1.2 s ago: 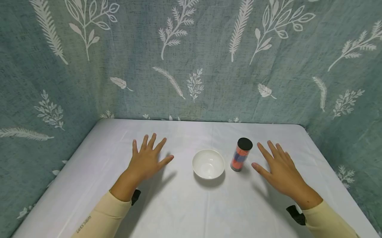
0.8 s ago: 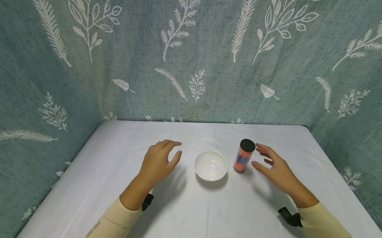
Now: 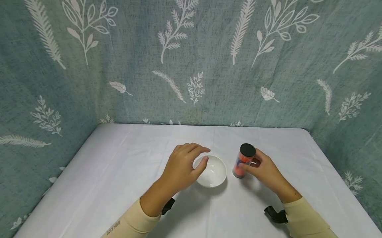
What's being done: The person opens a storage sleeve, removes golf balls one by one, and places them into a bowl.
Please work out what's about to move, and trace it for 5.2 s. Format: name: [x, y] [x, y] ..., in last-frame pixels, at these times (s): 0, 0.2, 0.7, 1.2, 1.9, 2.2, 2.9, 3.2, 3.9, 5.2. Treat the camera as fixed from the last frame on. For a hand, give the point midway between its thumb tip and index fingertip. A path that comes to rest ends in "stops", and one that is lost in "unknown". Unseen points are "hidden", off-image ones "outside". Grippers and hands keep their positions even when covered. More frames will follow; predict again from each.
clear plastic tube: [242, 163] [243, 162] [242, 165] [240, 169] [235, 179] [233, 181] stops
black round cap: [248, 150] [248, 150] [246, 151] [240, 155] [223, 170] [220, 175] [218, 180] stops
orange golf ball: [245, 157] [245, 158] [244, 159] [240, 164] [231, 176] [229, 179] stops
blue golf ball: [241, 163] [242, 164] [240, 166] [240, 172] [240, 180] [239, 183] stops
orange golf ball: [239, 171] [239, 170] [239, 174] [240, 179] hidden hidden hidden hidden hidden hidden
left hand: [203, 154] [201, 154] [196, 153] [197, 155] [213, 168] [216, 175] [217, 181] [216, 182] [215, 181] [215, 178]
right hand: [234, 159] [234, 158] [233, 161] [230, 165] [221, 177] [218, 180] stops

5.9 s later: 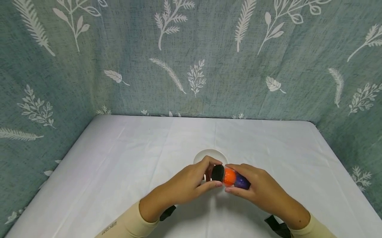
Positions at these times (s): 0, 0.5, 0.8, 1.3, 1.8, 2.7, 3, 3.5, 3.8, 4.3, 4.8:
clear plastic tube: [235, 179] [235, 178] [235, 178] [237, 179] [237, 177] [240, 172] stops
black round cap: [218, 173] [218, 173] [218, 172] [217, 172] [214, 169] [204, 176] [202, 183] [203, 203] [202, 203] [200, 206] [200, 208]
orange golf ball: [229, 177] [229, 176] [229, 176] [229, 176] [229, 175] [233, 169] stops
blue golf ball: [241, 181] [241, 180] [241, 180] [243, 180] [243, 179] [247, 174] stops
left hand: [216, 173] [217, 173] [217, 173] [216, 172] [212, 168] [200, 177] [198, 185] [198, 204] [197, 205] [194, 206] [194, 208]
right hand: [220, 179] [220, 178] [219, 178] [220, 177] [221, 176] [226, 171] stops

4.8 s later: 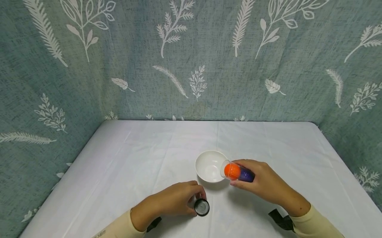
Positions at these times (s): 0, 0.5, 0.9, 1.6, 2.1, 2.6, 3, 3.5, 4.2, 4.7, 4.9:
orange golf ball: [232, 171] [232, 172] [232, 171] [230, 171] [227, 168] [228, 169] [229, 168] [231, 167] [227, 167] stops
blue golf ball: [246, 175] [246, 175] [246, 175] [244, 174] [240, 170] [242, 171] [243, 169] stops
left hand: [196, 207] [203, 200] [213, 169] [218, 167] stops

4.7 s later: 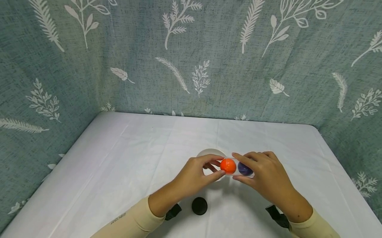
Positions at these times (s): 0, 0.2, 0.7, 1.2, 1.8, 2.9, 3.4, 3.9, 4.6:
orange golf ball: [228, 166] [228, 167] [226, 167] [226, 168] [225, 167] [218, 162] [221, 163] [220, 169] [217, 171]
left hand: [220, 165] [220, 165] [220, 167] [220, 168] [220, 168] [213, 162] [216, 162] [215, 168] [213, 165]

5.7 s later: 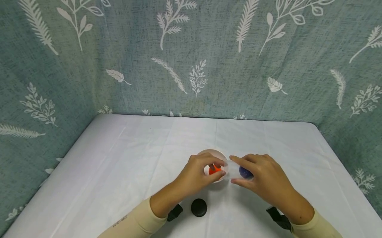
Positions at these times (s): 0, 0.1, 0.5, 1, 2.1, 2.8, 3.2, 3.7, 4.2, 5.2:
blue golf ball: [246, 171] [246, 172] [245, 172] [245, 172] [234, 171] [231, 172] [231, 172] [232, 170] [230, 171] [229, 169]

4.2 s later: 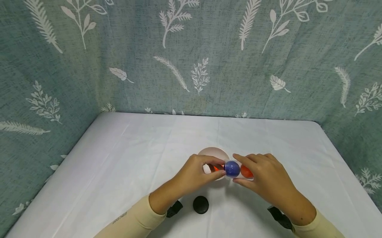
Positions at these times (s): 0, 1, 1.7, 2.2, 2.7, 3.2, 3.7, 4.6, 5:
blue golf ball: [232, 169] [231, 167] [229, 168] [228, 167] [226, 168] [226, 167] [224, 167] [219, 163] [212, 159]
left hand: [221, 169] [221, 167] [221, 168] [221, 167] [221, 169] [221, 169] [220, 168] [215, 165] [209, 159]

